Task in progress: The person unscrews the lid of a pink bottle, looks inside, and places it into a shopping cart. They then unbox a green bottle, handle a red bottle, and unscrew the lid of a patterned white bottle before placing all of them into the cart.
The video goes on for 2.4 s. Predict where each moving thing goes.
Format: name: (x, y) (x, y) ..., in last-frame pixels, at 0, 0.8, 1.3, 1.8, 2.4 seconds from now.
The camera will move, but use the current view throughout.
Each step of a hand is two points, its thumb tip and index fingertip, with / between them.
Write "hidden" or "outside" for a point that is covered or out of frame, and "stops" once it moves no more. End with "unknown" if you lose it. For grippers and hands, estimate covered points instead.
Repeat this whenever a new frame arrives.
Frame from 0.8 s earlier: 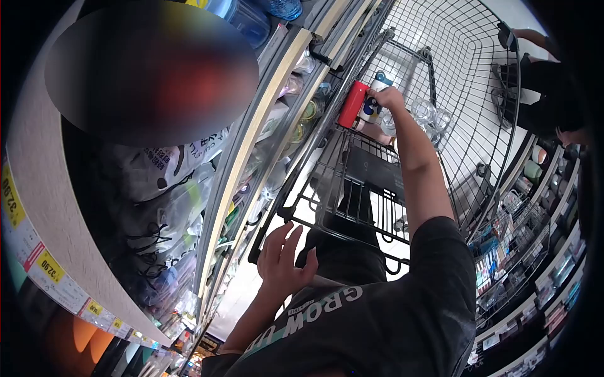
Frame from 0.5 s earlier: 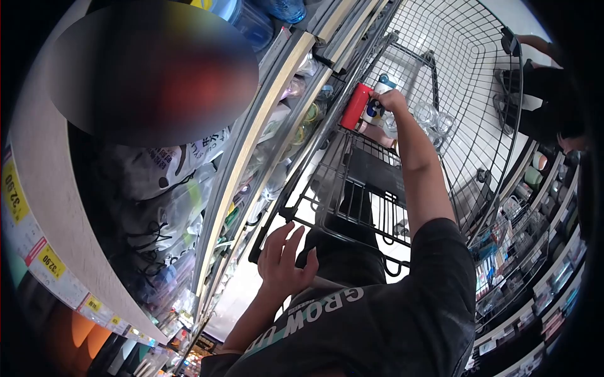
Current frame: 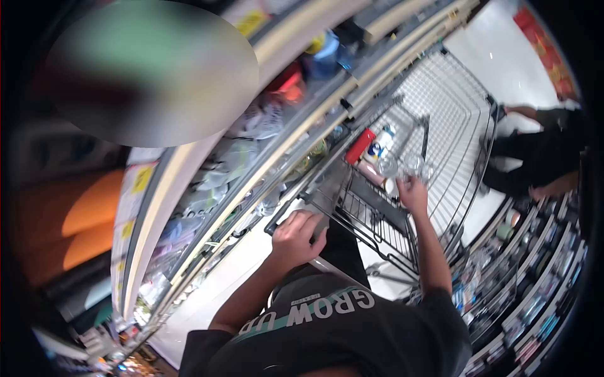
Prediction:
wire shopping cart: (411, 170) (421, 158) (416, 168) (406, 178) (409, 176)
left hand: (322, 229)/(322, 216) (312, 281)/(295, 263) (298, 295)/(285, 272) (295, 304)/(284, 281) (306, 299)/(289, 273)
right hand: (397, 178)/(407, 179) (341, 284)/(353, 290) (321, 298)/(335, 304) (311, 304)/(327, 309) (320, 301)/(334, 303)

